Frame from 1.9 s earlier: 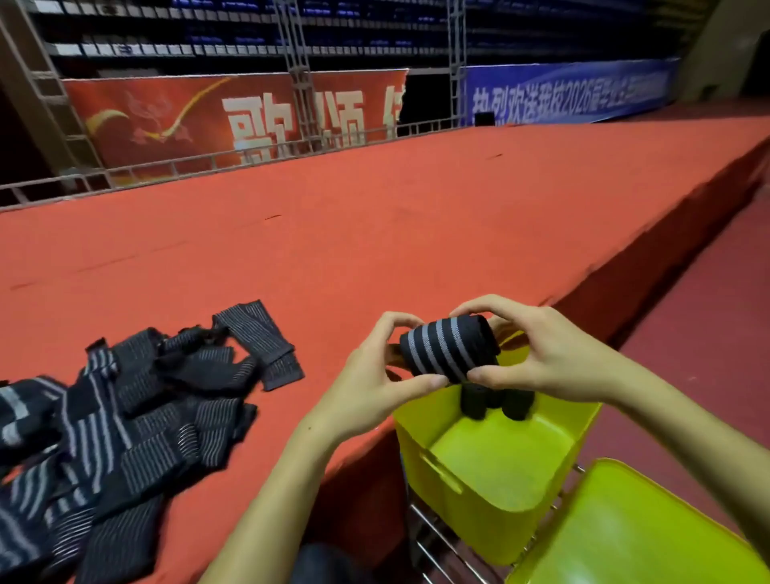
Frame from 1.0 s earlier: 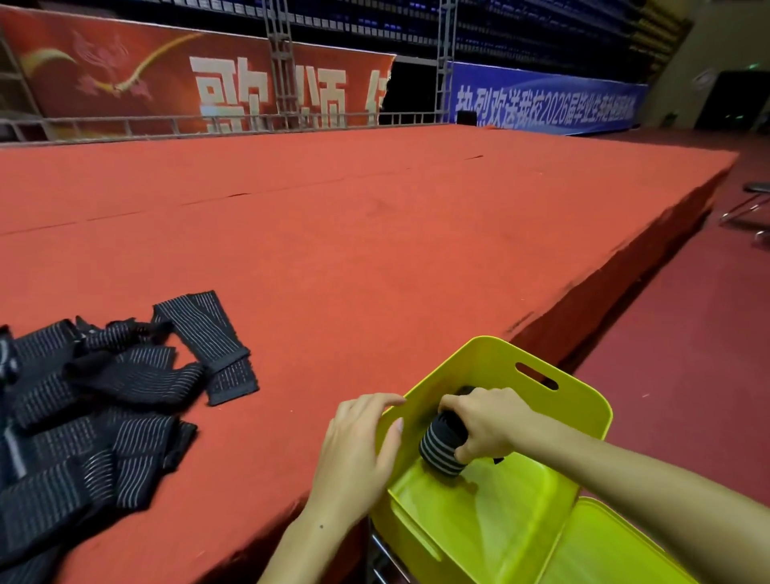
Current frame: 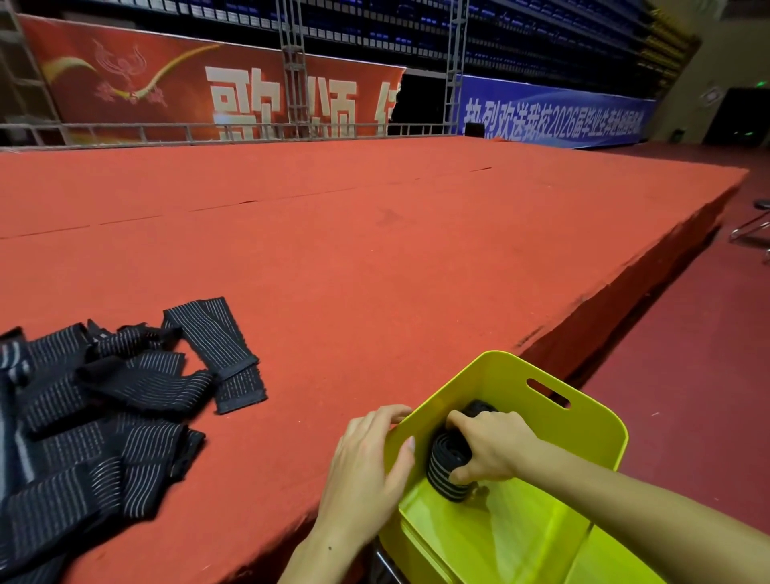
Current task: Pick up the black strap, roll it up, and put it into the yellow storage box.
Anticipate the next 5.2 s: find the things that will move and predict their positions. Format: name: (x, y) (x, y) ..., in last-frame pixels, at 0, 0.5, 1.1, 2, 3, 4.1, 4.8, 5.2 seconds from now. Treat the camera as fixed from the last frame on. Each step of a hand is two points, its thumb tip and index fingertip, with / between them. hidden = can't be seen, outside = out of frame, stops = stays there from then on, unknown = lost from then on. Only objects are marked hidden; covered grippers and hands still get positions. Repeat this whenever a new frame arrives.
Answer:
rolled black strap with grey stripes: (451, 464) (453, 467) (376, 547) hidden hidden hidden hidden hidden
left hand: (413, 438)/(415, 413) (415, 444)/(412, 411) (95, 499)/(68, 432) outside unknown
right hand: (448, 474)/(454, 419) (451, 455)/(457, 402) (163, 495)/(177, 419) outside outside outside outside outside

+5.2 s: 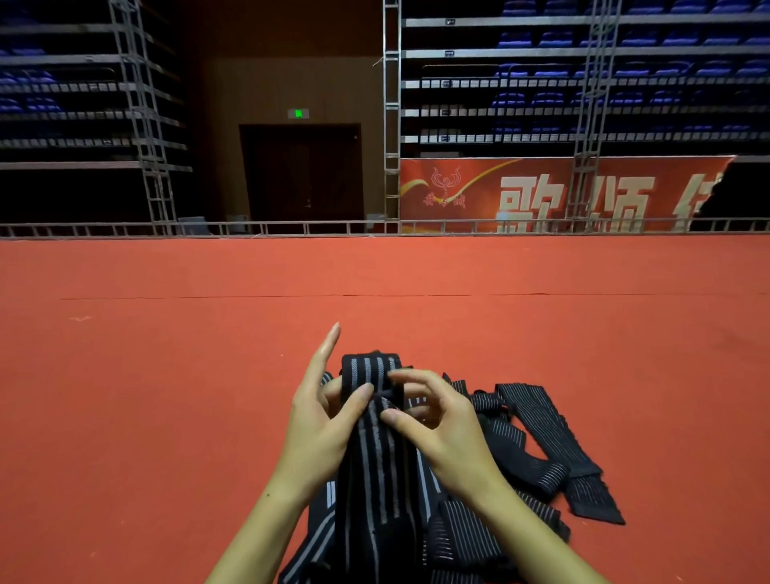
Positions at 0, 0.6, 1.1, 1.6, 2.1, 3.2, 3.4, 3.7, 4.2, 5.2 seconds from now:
black strap with wide grey stripes: (369, 434) (376, 433) (378, 441) (385, 440) (382, 440) (373, 443) (349, 444) (360, 494) (376, 459) (295, 432)
black strap with wide grey stripes: (379, 470) (383, 481) (396, 477) (406, 483) (402, 483) (397, 450) (425, 426) (411, 416) (401, 448) (470, 432)
left hand: (368, 384)/(335, 321) (366, 397)/(339, 332) (385, 411)/(347, 339) (398, 421)/(357, 341) (389, 420)/(352, 331) (357, 391)/(328, 337) (331, 390)/(301, 336) (396, 422)/(360, 348) (389, 404)/(358, 350) (264, 376)/(222, 338)
right hand: (387, 412)/(392, 377) (386, 419)/(407, 366) (405, 404)/(424, 347) (406, 394)/(426, 344) (400, 392)/(437, 317) (424, 379)/(458, 323) (460, 358)/(498, 313) (450, 337)/(486, 309) (405, 438)/(464, 376) (530, 345)/(570, 326)

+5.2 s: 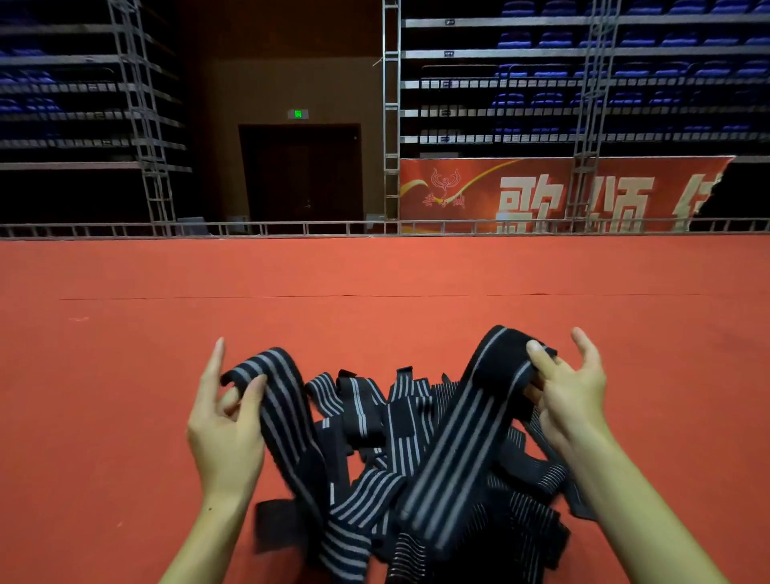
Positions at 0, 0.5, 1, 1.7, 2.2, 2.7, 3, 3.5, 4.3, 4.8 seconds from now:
black strap with wide grey stripes: (292, 434) (345, 456) (377, 460) (395, 478) (425, 447) (405, 455) (404, 464) (401, 445) (398, 399) (405, 385)
black strap with wide grey stripes: (469, 434) (501, 442) (523, 452) (525, 455) (498, 442) (448, 458) (446, 443) (443, 436) (415, 406) (426, 385)
left hand: (261, 377)/(219, 339) (336, 385)/(310, 338) (377, 409)/(358, 354) (398, 427)/(379, 367) (417, 432)/(402, 361) (401, 423)/(379, 358) (413, 416)/(381, 356) (405, 390)/(370, 318) (394, 353)/(358, 287) (400, 394)/(347, 316)
right hand: (529, 346)/(569, 327) (524, 414)/(567, 365) (485, 489)/(485, 417) (492, 485)/(512, 406) (504, 410)/(526, 353) (450, 418)/(469, 370) (444, 391)/(469, 359) (443, 382)/(470, 323) (421, 360)/(444, 297) (429, 321)/(471, 258)

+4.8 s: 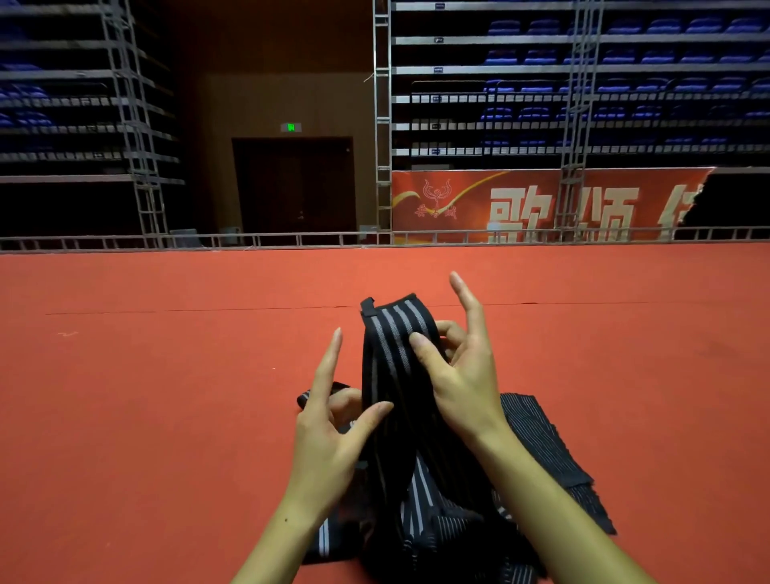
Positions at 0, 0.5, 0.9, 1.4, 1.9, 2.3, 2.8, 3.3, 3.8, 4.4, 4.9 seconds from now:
black strap with wide grey stripes: (395, 397) (395, 420) (405, 398) (435, 381) (415, 401) (397, 394) (395, 404) (393, 385) (369, 375) (355, 379) (377, 409)
black strap with wide grey stripes: (415, 397) (418, 420) (437, 409) (466, 392) (450, 407) (418, 410) (412, 405) (411, 386) (387, 371) (372, 380) (387, 417)
black strap with thin pinstripes: (458, 541) (458, 541) (458, 541) (458, 541) (458, 541) (458, 541) (458, 541) (480, 490) (485, 466) (468, 558) (468, 558)
left hand: (390, 406)/(337, 330) (385, 406)/(340, 334) (371, 442)/(339, 367) (330, 428)/(304, 367) (416, 400)/(373, 321) (394, 355)/(344, 270) (375, 330)/(329, 255) (368, 319)/(315, 264) (322, 307)/(257, 267) (323, 291)/(263, 244) (356, 314)/(327, 251)
right hand: (418, 334)/(456, 273) (416, 359)/(455, 294) (431, 333)/(473, 273) (464, 307)/(514, 254) (442, 305)/(485, 248) (403, 288)/(449, 232) (430, 432)/(482, 347) (460, 493)/(498, 410) (480, 466)/(521, 393) (408, 488)/(445, 394) (391, 427)/(447, 338)

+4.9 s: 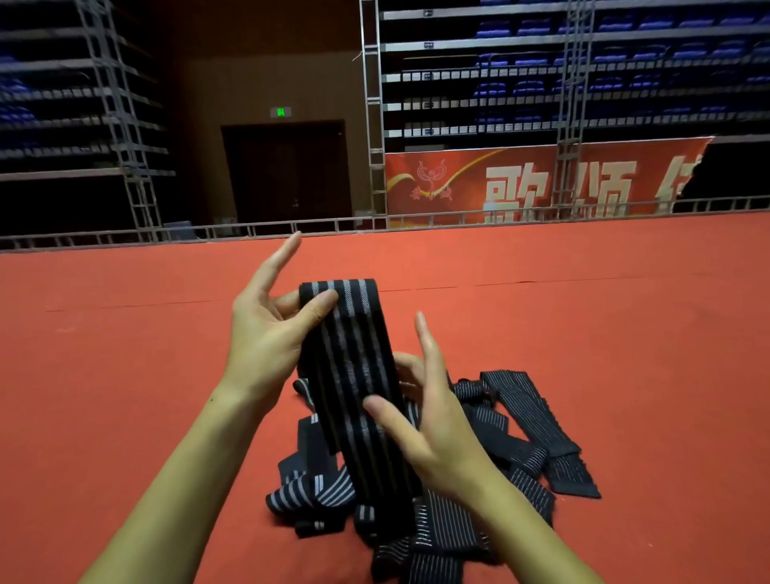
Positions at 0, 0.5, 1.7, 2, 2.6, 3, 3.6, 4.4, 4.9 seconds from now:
black strap with wide grey stripes: (355, 385) (368, 458) hidden hidden hidden hidden hidden hidden hidden
black strap with wide grey stripes: (363, 391) (376, 466) hidden hidden hidden hidden hidden hidden hidden
left hand: (332, 294)/(301, 233) (358, 362)/(312, 276) unknown
right hand: (370, 401)/(423, 314) (379, 369)/(433, 293) outside unknown

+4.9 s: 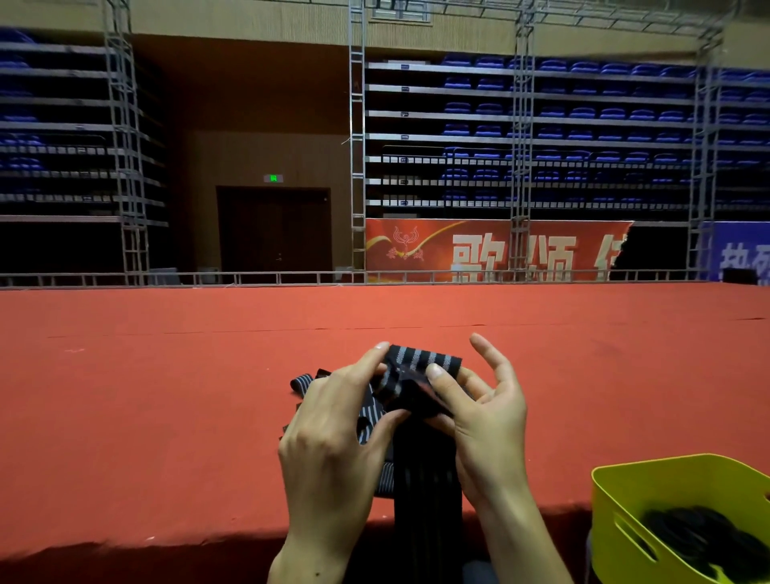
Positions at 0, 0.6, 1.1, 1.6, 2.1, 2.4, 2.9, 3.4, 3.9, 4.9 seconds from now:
black strap with wide grey stripes: (421, 409) (424, 409) (424, 409) (434, 410) (438, 410) (411, 408) (390, 416) (384, 408) (407, 414) (401, 410)
black strap with wide grey stripes: (425, 413) (427, 413) (427, 413) (436, 414) (442, 414) (414, 412) (394, 419) (386, 411) (409, 418) (405, 414)
left hand: (403, 415)/(378, 346) (408, 416)/(383, 351) (409, 419)/(379, 356) (428, 428)/(376, 347) (419, 432)/(399, 366) (391, 387)/(371, 351) (379, 366)/(354, 313) (386, 343)/(360, 300) (407, 366)/(351, 288) (386, 361)/(351, 300)
right hand: (431, 367)/(469, 333) (432, 370)/(468, 339) (438, 369)/(477, 337) (449, 366)/(484, 335) (449, 354)/(488, 324) (421, 364)/(458, 320) (405, 385)/(425, 332) (411, 381)/(430, 312) (410, 371)/(444, 315) (415, 384)/(436, 323)

